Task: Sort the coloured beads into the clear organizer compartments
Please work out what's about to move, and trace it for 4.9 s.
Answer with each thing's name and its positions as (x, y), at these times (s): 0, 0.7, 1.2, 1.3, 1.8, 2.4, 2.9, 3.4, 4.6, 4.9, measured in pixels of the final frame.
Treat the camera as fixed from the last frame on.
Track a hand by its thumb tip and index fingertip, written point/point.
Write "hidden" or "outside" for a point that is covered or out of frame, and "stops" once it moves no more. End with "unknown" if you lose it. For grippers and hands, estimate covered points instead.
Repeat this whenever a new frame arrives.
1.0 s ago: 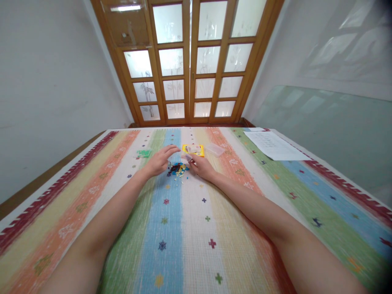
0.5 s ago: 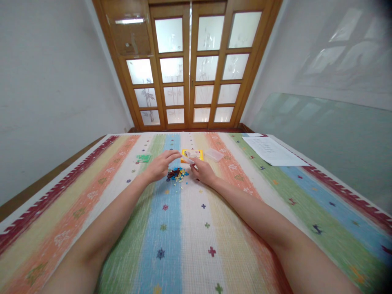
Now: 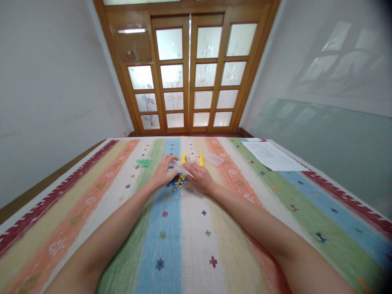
clear plastic box: (179, 167) (195, 157) (175, 159) (172, 159) (170, 161) hidden hidden hidden hidden hidden
clear plastic box: (143, 163) (148, 159) (145, 161) (146, 161) (148, 161) (164, 163) (166, 163) (166, 167) (175, 165) (176, 163)
left hand: (175, 170)/(180, 161) (153, 161)/(154, 155) (146, 166)/(144, 159) (146, 167)/(144, 160) (148, 164)/(146, 157) (171, 168)/(169, 160) (170, 168)/(170, 157) (166, 171)/(169, 154) (166, 168)/(176, 162) (173, 164)/(175, 155)
right hand: (186, 175)/(182, 165) (202, 161)/(199, 154) (183, 162)/(178, 156) (179, 161)/(175, 154) (176, 165)/(173, 161) (174, 168)/(171, 164) (174, 169)/(175, 169) (179, 164)/(177, 161) (190, 169)/(186, 168) (190, 167)/(185, 164)

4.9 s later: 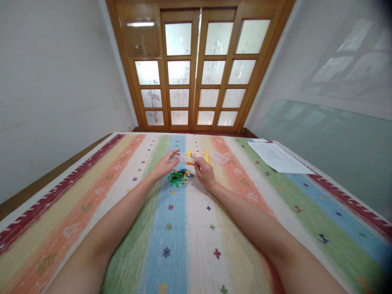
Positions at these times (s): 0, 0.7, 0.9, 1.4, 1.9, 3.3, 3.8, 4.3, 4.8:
clear plastic box: hidden hidden (180, 160) (180, 160) (183, 160) (140, 156) stops
clear plastic box: (185, 159) (179, 158) (176, 154) (179, 155) (182, 155) (139, 152) stops
clear plastic box: (219, 158) (219, 158) (219, 158) (217, 160) (215, 161) (172, 155) stops
yellow cardboard box: (198, 158) (198, 158) (198, 158) (198, 158) (199, 158) (157, 154) stops
left hand: (180, 160)/(182, 152) (183, 159)/(179, 153) (175, 157)/(170, 149) (177, 151)/(175, 149) (180, 152)/(181, 149) (134, 152)/(131, 147) (133, 156)/(128, 151) (190, 189)/(186, 170) (198, 180)/(196, 175)
right hand: (196, 164)/(192, 161) (186, 170)/(182, 160) (208, 154)/(205, 149) (221, 165)/(218, 158) (222, 166)/(219, 161) (179, 162)/(175, 157) (190, 163)/(187, 160) (197, 162)/(193, 164) (203, 160)/(199, 165)

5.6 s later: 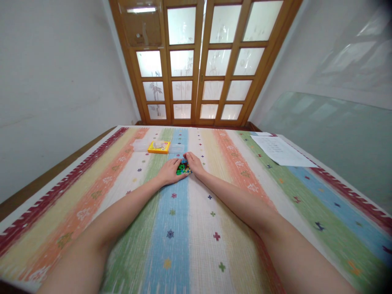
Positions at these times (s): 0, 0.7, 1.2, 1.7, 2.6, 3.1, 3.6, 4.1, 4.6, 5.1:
pile of coloured beads: (183, 167) (162, 167) (169, 167) (171, 165) hidden hidden hidden hidden hidden hidden
left hand: (187, 175)/(184, 161) (169, 175)/(168, 160) (176, 173)/(172, 157) (178, 168)/(181, 160) (182, 162)/(180, 160) (180, 159)/(180, 158) (179, 160)/(180, 160) (178, 159)/(178, 160) (173, 159)/(173, 161) (159, 159)/(158, 161)
right hand: (187, 153)/(184, 158) (170, 151)/(166, 154) (186, 149)/(183, 153) (193, 149)/(189, 151) (201, 153)/(197, 156) (200, 153)/(196, 158) (198, 155)/(196, 159) stops

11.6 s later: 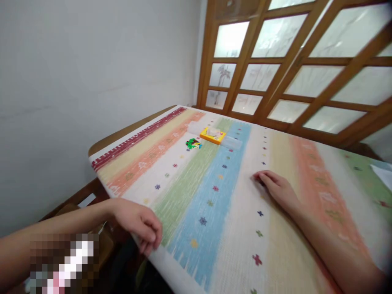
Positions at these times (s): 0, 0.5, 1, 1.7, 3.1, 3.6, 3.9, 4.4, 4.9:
left hand: (156, 239)/(153, 247) (200, 150)/(196, 136) (204, 142)/(201, 138) (190, 131)/(189, 128) (192, 128)/(193, 121) (189, 127)/(189, 120) (191, 134)/(190, 131) (205, 142)/(201, 138) (205, 139)/(202, 137)
right hand: (259, 173)/(254, 177) (256, 176)/(252, 179) (254, 176)/(251, 179) (235, 155)/(238, 147) (232, 154)/(234, 144) (234, 153)/(235, 145) (232, 154)/(233, 144) stops

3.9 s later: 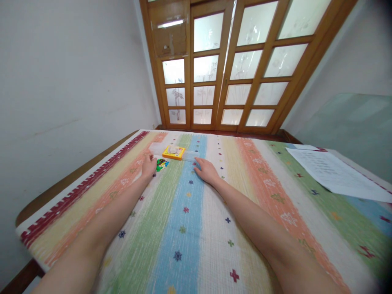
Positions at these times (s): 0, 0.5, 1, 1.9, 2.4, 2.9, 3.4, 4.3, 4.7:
left hand: (155, 158)/(154, 155) (171, 161)/(167, 158) (170, 158)/(167, 158) (178, 163)/(179, 159) (171, 161)/(171, 160) (198, 178)/(201, 170) (211, 183)/(212, 169) (208, 178)/(208, 169) (204, 174)/(204, 165)
right hand: (196, 167)/(195, 158) (194, 168)/(194, 158) (194, 168)/(193, 158) (193, 164)/(193, 155) (194, 164)/(193, 156) (212, 179)/(211, 171) (214, 185)/(214, 172) stops

